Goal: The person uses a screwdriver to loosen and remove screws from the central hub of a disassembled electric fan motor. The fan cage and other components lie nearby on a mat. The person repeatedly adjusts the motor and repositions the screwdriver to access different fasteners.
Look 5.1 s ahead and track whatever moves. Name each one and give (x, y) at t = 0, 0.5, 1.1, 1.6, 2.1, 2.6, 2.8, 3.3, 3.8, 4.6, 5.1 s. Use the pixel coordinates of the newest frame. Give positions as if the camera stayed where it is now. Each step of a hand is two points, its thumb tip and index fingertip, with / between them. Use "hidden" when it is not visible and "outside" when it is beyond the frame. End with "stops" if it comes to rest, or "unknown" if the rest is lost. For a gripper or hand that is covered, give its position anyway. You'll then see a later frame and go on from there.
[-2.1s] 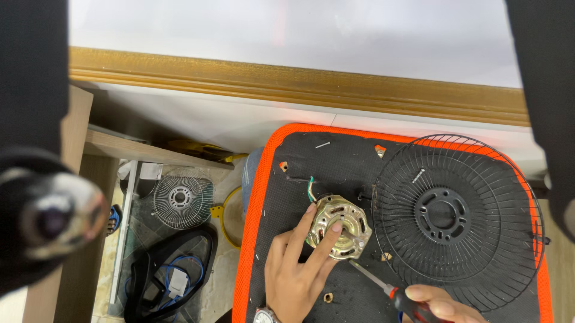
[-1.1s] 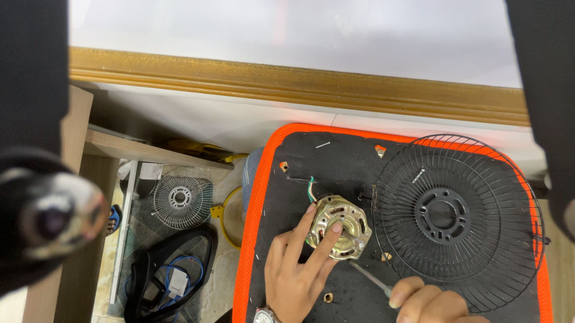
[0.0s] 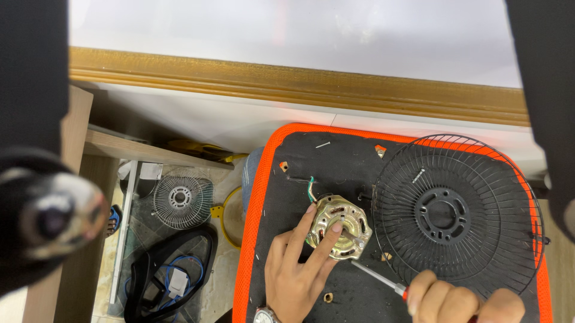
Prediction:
right hand: outside/(482, 322) outside outside/(481, 322) outside (506, 321)/outside (502, 322)/outside (511, 322)/outside outside (425, 285)/(435, 298) (442, 282)/(452, 305) (445, 285)/(454, 305)

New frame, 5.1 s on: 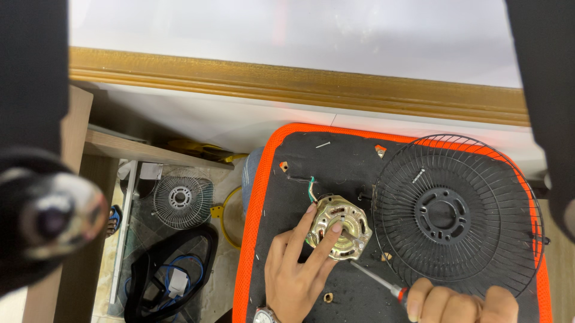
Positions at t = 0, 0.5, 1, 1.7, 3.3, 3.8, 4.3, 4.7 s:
right hand: (446, 284)/(455, 305) outside outside outside outside (439, 290)/(450, 317) (500, 320)/(488, 321) (509, 322)/(493, 322)

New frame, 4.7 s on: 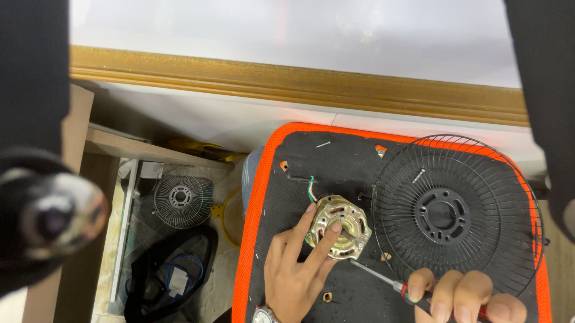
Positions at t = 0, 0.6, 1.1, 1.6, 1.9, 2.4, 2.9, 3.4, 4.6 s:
brass-colored fan motor: (340, 228) (339, 227) (339, 228) (339, 228) (339, 227) (340, 228) (339, 222) (334, 223) (322, 217)
red and black screwdriver: (405, 291) (401, 291) (402, 292) (403, 295) (406, 291) (406, 289) (436, 299) (402, 286) (383, 279)
left hand: (335, 261)/(338, 225) (336, 262)/(338, 225) (337, 262)/(338, 225) (336, 262)/(338, 225) (334, 262)/(338, 224) (345, 262)/(337, 222) (334, 259)/(334, 223) (355, 250)/(320, 229) (335, 247)/(301, 212)
right hand: outside (506, 318)/(483, 322) (483, 313)/outside outside/(490, 321) (503, 321)/outside (495, 312)/outside outside/(524, 304) (399, 302)/(394, 259) (380, 280)/(395, 262)

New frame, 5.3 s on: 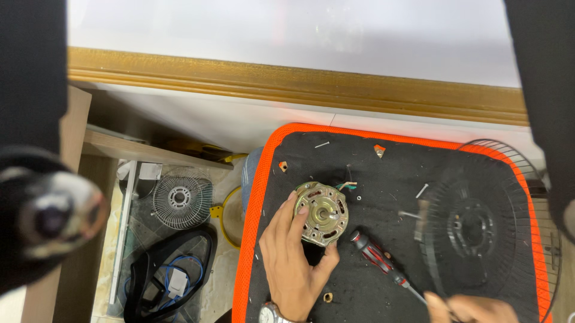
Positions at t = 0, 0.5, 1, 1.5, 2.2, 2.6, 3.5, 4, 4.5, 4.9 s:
brass-colored fan motor: (321, 214) (322, 214) (322, 213) (324, 213) (324, 213) (323, 213) (324, 215) (324, 215) (324, 215) (334, 222)
black wire fan cage: (481, 231) (487, 222) (476, 204) (472, 203) (465, 212) (479, 212) (471, 223) (459, 222) stops
small silver screw: (421, 190) (421, 190) (421, 190) (421, 190) (421, 190) (429, 185) (403, 236) (373, 258) (367, 261) (363, 264)
left hand: (332, 245)/(301, 206) (332, 245)/(310, 216) (345, 237)/(316, 219) (345, 237)/(317, 220) (344, 239)/(316, 219) (344, 239)/(316, 220) (331, 244)/(318, 218) (330, 243)/(318, 219) (330, 241)/(316, 219) (345, 252)/(323, 222)
right hand: (430, 291)/(449, 302) (514, 298)/(528, 285) (493, 273)/(488, 283) (432, 228)/(429, 203) (430, 220)/(432, 198) (433, 222)/(433, 202) (413, 240)/(410, 225) (376, 263)/(372, 246) (383, 275)/(368, 263) (369, 272)/(362, 260)

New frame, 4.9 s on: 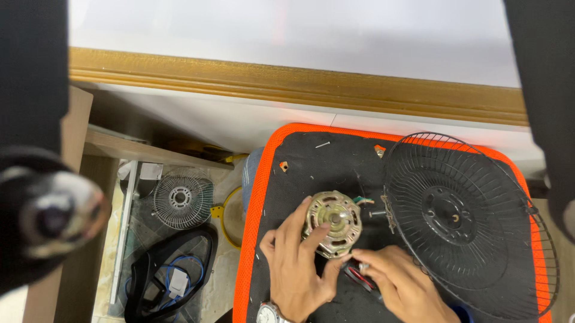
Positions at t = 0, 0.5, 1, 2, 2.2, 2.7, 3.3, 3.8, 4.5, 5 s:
black wire fan cage: (457, 219) (453, 217) (453, 217) (453, 217) (453, 217) (453, 217) (476, 220) (489, 222) (447, 225) (439, 225)
small silver screw: (363, 266) (356, 262) (346, 256) (361, 243) (362, 246) hidden hidden (384, 223) (395, 252) (353, 256)
right hand: (369, 272)/(362, 260) (367, 301)/(362, 287) (355, 258)/(361, 255) (357, 248)/(369, 235) (361, 251)/(369, 244) (379, 258)/(384, 231) (395, 243)/(387, 206) (400, 235)/(390, 217) (392, 248)/(394, 242) (362, 259)/(362, 247)

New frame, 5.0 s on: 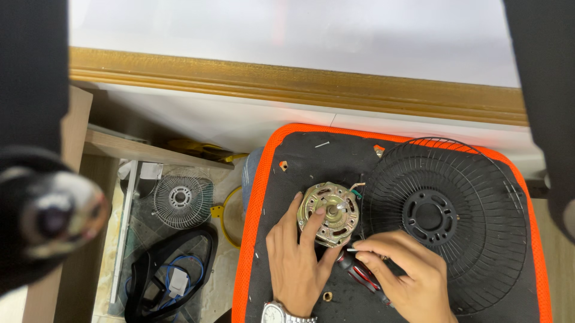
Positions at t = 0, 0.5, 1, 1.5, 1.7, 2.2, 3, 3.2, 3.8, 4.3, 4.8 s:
red and black screwdriver: (370, 284) (370, 284) (370, 284) (370, 284) (370, 284) (370, 284) (350, 287) (377, 303) (401, 300) stops
left hand: (338, 248)/(319, 208) (336, 249)/(321, 211) (337, 249)/(322, 211) (334, 244)/(320, 208) (333, 244)/(321, 208) (340, 250)/(328, 208) (338, 249)/(322, 213) (336, 250)/(322, 214) (336, 253)/(327, 216) stops
right hand: (361, 255)/(362, 242) (355, 259)/(360, 247) (354, 250)/(355, 241) (348, 247)/(350, 239) (348, 249)/(349, 239) (357, 254)/(348, 245) (346, 299)/(355, 266) (371, 311)/(370, 281) (450, 307)/(432, 291) (440, 301)/(428, 288) (419, 310)/(425, 316)

